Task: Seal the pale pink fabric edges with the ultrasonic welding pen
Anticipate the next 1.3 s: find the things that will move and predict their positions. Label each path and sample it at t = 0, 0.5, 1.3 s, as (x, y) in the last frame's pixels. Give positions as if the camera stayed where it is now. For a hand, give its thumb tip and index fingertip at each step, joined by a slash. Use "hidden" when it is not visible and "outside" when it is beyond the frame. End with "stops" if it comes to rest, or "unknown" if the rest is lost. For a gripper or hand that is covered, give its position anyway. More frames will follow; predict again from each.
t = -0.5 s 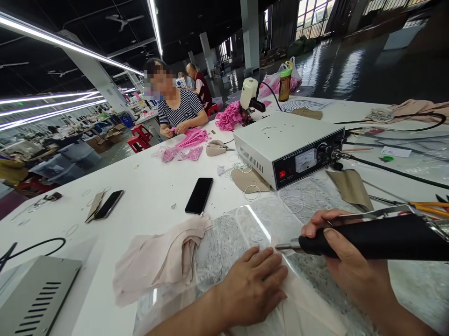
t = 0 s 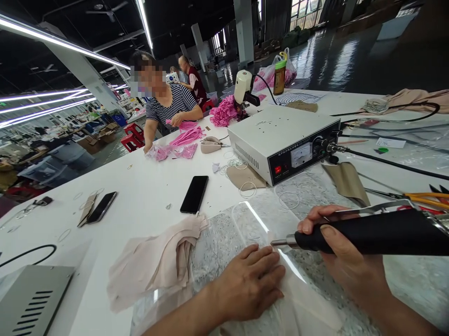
black ultrasonic welding pen: (361, 234) (370, 233) (370, 249)
right hand: (321, 223)/(324, 215) (320, 223)/(326, 215) (344, 235)/(343, 230)

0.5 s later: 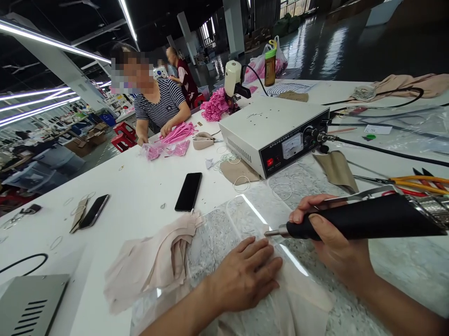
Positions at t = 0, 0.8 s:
black ultrasonic welding pen: (356, 219) (356, 235)
right hand: (309, 213)/(315, 205) (332, 223)/(330, 218)

